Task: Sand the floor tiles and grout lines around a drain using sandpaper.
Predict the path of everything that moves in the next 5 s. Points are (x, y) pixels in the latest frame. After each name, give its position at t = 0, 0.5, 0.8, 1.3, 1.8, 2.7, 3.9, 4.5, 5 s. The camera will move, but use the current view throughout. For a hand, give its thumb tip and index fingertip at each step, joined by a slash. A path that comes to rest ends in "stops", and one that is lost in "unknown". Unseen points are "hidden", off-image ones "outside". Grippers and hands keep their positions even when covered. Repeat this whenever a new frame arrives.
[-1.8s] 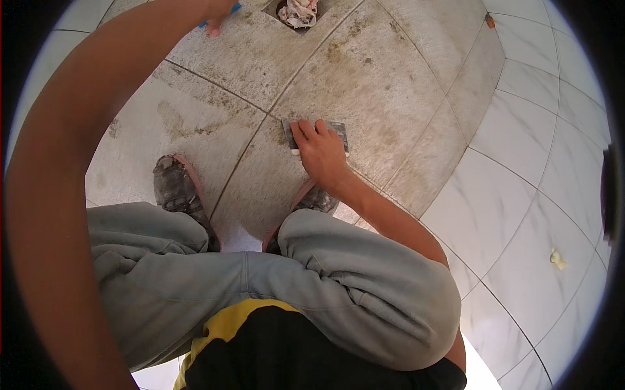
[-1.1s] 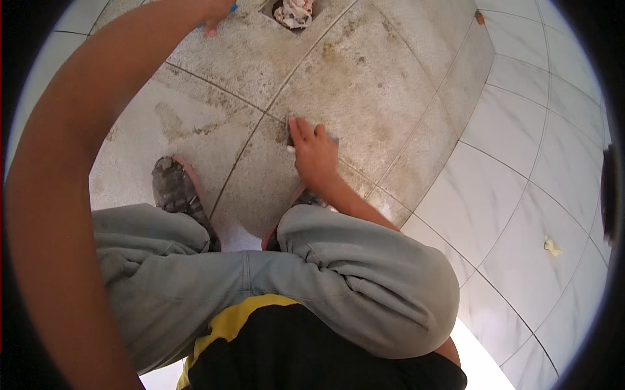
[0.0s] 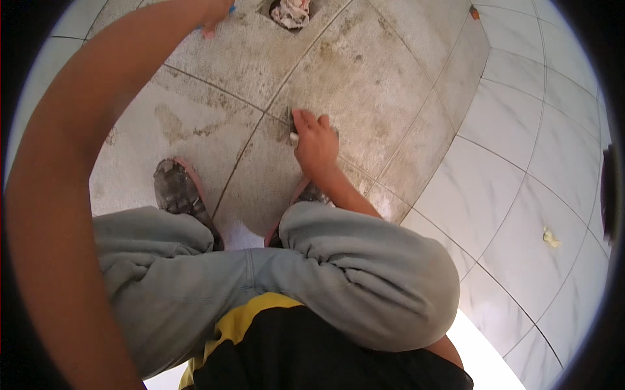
dark gray sandpaper sheet: (313, 127) (312, 136) (308, 136) (301, 138) (313, 111) (342, 96) (347, 68) (349, 64) (344, 85)
right hand: (303, 139)/(295, 117) (302, 143)/(293, 121) (300, 139)/(292, 117) (294, 135)/(284, 114) (305, 114)/(296, 96) (328, 107)/(321, 90) (331, 79)/(322, 66) (340, 73)/(332, 55) (316, 90)/(311, 76)

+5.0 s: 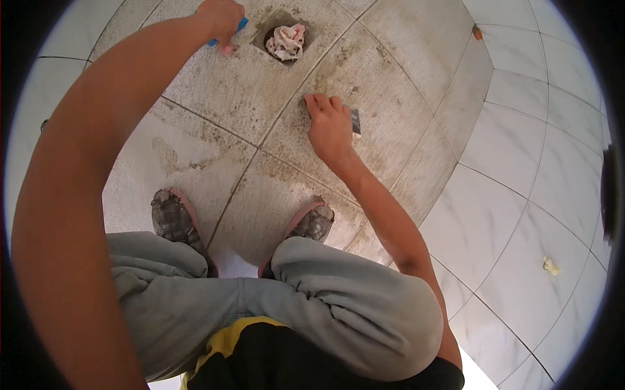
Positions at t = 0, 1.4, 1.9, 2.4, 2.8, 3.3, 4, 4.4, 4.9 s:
dark gray sandpaper sheet: (335, 117) (322, 120) (332, 102) (361, 103) (338, 99) (361, 74) (367, 60) (352, 81) (325, 127)
left hand: (217, 50)/(228, 16) (215, 53)/(221, 21) (213, 55)/(218, 18) (217, 53)/(221, 4) (214, 55)/(216, 8) (217, 57)/(220, 3) (219, 59)/(222, 4) (216, 61)/(216, 8) (211, 59)/(213, 5)
right hand: (307, 123)/(302, 108) (308, 111)/(303, 97) (310, 102)/(306, 91) (333, 98)/(331, 91) (318, 103)/(315, 93) (338, 74)/(337, 67) (341, 61)/(341, 55) (336, 76)/(336, 71) (308, 120)/(305, 109)

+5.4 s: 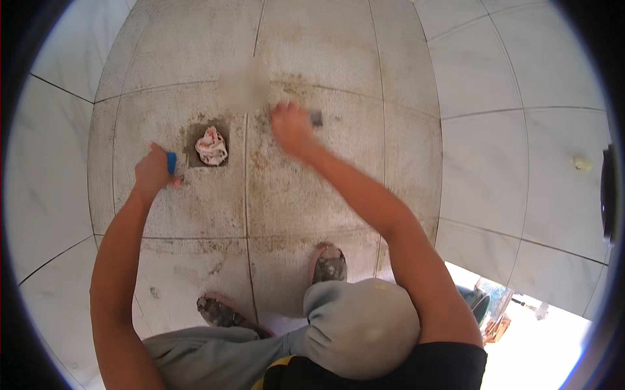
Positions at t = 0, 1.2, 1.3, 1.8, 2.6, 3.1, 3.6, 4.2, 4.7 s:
dark gray sandpaper sheet: (299, 117) (307, 166) (300, 161) (300, 168) (297, 170) (298, 166) (312, 155) (312, 161) (298, 175)
left hand: (176, 185)/(149, 144) (179, 184)/(161, 150) (177, 184)/(156, 147) (169, 187)/(151, 143) (170, 186)/(153, 146) (174, 188)/(156, 148) stops
right hand: (279, 121)/(279, 115) (307, 145)/(319, 146) (299, 145)/(310, 146) (301, 147)/(312, 154) (296, 145)/(308, 149) (300, 144)/(308, 146) (308, 138)/(318, 140) (302, 139)/(319, 138) (298, 151)/(313, 153)

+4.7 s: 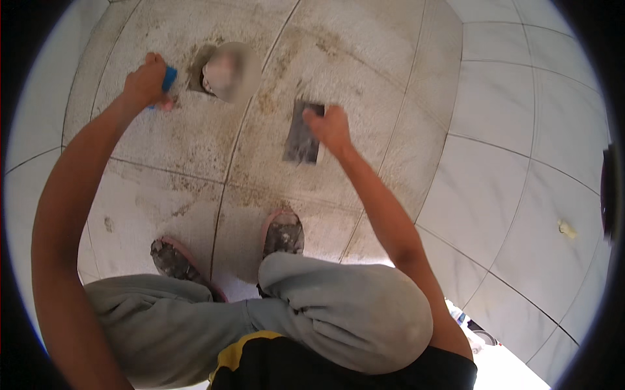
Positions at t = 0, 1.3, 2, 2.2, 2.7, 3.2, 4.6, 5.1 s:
dark gray sandpaper sheet: (304, 132) (297, 95) (304, 102) (321, 103) (331, 111) (325, 116) (333, 114) (326, 77)
right hand: (314, 107)/(327, 115) (309, 83)/(315, 91) (322, 90)/(326, 87) (327, 81)/(330, 83) (315, 115)/(308, 100) (318, 112)/(309, 97) (318, 113)/(316, 104) (301, 85)/(299, 78)

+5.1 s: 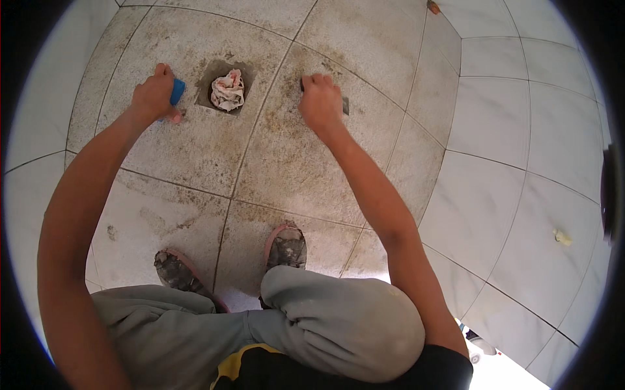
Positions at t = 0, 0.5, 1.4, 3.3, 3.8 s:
dark gray sandpaper sheet: (325, 97) (302, 118) (306, 108) (336, 77) (361, 103)
right hand: (301, 105)/(299, 98) (280, 115)/(280, 111) (296, 100)/(295, 92) (328, 79)/(323, 74) (353, 81)/(356, 78)

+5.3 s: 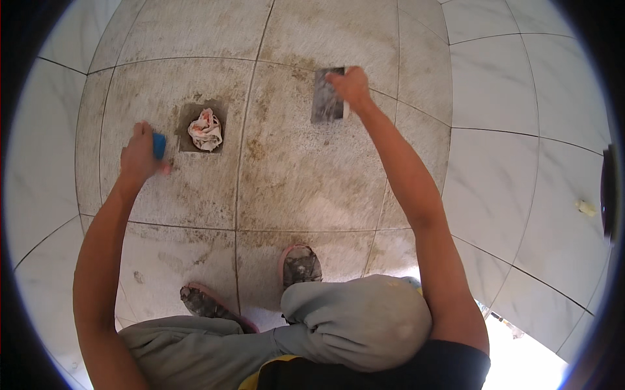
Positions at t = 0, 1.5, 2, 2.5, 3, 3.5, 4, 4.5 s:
dark gray sandpaper sheet: (328, 95) (317, 91) (322, 90) (327, 79) (302, 80) (320, 74) (299, 75) (302, 70)
right hand: (320, 80)/(336, 87) (303, 78)/(321, 72) (312, 74)/(324, 66) (312, 68)/(326, 59) (297, 66)/(309, 57) (299, 57)/(308, 47) (292, 60)/(301, 47) (290, 58)/(291, 51)

